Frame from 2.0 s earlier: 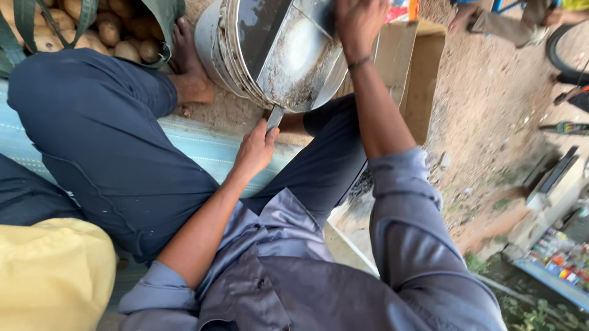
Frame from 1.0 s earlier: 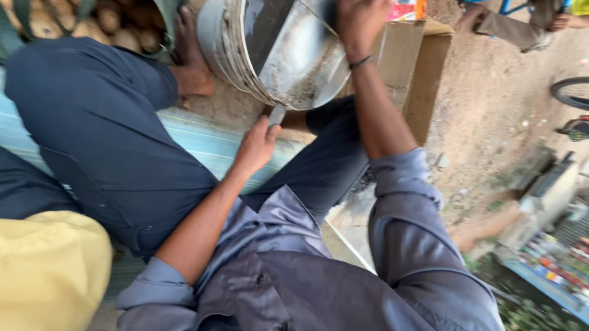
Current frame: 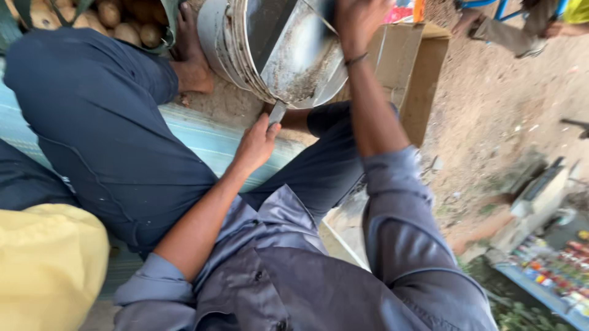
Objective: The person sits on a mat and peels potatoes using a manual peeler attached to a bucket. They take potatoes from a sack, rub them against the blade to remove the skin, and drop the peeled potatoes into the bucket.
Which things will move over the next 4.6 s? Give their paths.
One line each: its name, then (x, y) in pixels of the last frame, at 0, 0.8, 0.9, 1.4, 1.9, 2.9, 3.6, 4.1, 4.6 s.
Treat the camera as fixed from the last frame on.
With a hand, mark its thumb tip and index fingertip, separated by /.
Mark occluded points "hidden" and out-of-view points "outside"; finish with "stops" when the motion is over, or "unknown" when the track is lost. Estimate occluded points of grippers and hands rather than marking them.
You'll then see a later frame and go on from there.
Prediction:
partly sliced potato: hidden hidden hidden hidden hidden hidden (333, 21) (314, 68) (316, 73)
thin potato slice: hidden hidden hidden hidden hidden hidden hidden (311, 43) (383, 57)
right hand: (342, 1)/outside (337, 14)/(346, 5) (343, 6)/outside (329, 22)/(338, 15) (328, 45)/(339, 27) (355, 11)/(363, 1) (354, 6)/outside (301, 56)/(319, 44) (400, 63)/(394, 60)

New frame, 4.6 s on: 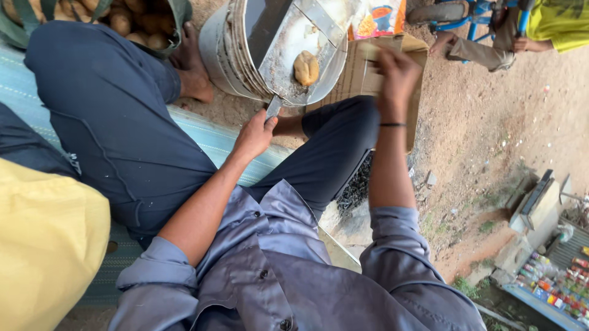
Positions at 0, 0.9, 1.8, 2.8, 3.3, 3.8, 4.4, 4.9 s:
partly sliced potato: (306, 68) (306, 68) (306, 68) hidden hidden hidden hidden (357, 21)
dangling potato peel strip: hidden (318, 24) (421, 83) hidden hidden hidden hidden hidden
right hand: (385, 55)/(379, 53) (315, 30)/(317, 25) (458, 79)/(459, 81) unknown

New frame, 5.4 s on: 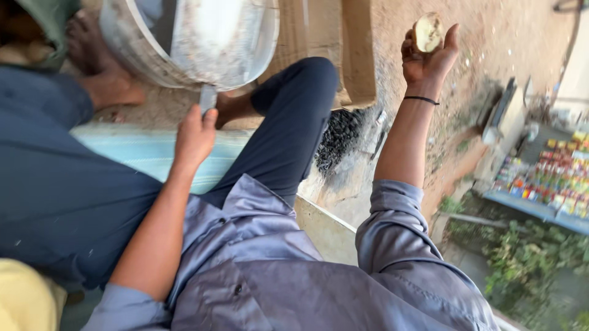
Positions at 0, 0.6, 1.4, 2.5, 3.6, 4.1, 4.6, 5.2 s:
handful of small round potatoes: hidden hidden hidden hidden hidden (58, 40) (32, 13) (170, 109)
left hand: (212, 110)/(204, 114) (128, 84)/(125, 86) outside outside outside (76, 29)/(57, 24) outside (115, 77)/(160, 76)
right hand: (458, 26)/(431, 19) (362, 25)/(354, 44) outside outside unknown

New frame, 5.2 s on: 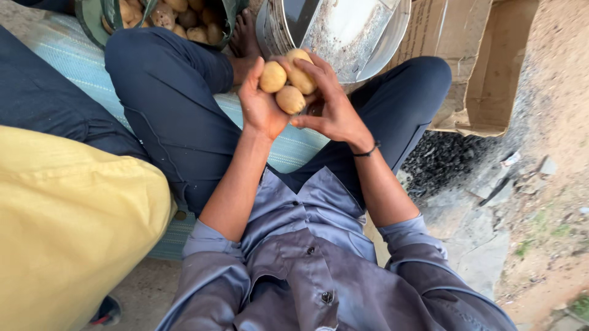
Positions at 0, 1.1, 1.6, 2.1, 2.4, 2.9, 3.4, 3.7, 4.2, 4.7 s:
large oval potato: (301, 72) (364, 28) outside (345, 1) outside (334, 23) (326, 49) (334, 31) outside (362, 15)
left hand: (253, 57)/(282, 62) (294, 85)/(293, 83) (308, 113)/(298, 82) (304, 113)/(297, 82) (302, 112)/(298, 82) (304, 109)/(299, 79) (303, 117)/(298, 90) (302, 116)/(298, 91) (300, 115)/(296, 89) (305, 114)/(301, 89)
right hand: (292, 119)/(297, 63) (361, 38)/(365, 12) (364, 21)/outside (356, 23)/outside (356, 29)/(347, 11) (357, 27)/(354, 8) (358, 25)/outside (347, 47)/(347, 21) (360, 22)/outside (364, 22)/outside

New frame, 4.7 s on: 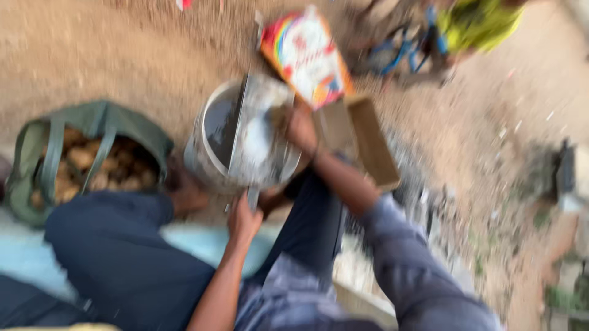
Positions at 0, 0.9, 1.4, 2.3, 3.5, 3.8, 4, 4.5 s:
large oval potato: (279, 117) (287, 94) (283, 103) (285, 88) (280, 95) (271, 101) (280, 96) (267, 126)
right hand: (282, 121)/(279, 102) (287, 106)/(288, 93) (285, 110)/(282, 103) (284, 100)/(286, 89) (289, 110)/(288, 99) (279, 110)/(279, 96) (274, 111)/(274, 95) (265, 122)/(266, 104)

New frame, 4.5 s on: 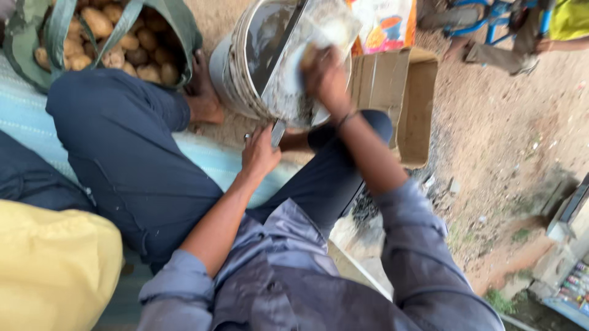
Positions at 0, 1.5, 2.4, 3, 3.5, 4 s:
large oval potato: (310, 60) (332, 68) (334, 72) (305, 65) hidden hidden
left hand: (278, 142)/(271, 116) (293, 129)/(271, 115) (290, 128)/(271, 114) (289, 128)/(274, 115) (283, 140)/(274, 116) (281, 139)/(272, 117)
right hand: (309, 55)/(317, 33) (335, 62)/(329, 56) (344, 80)/(341, 58) (302, 58)/(319, 35) (281, 30)/outside (288, 33)/(311, 8)

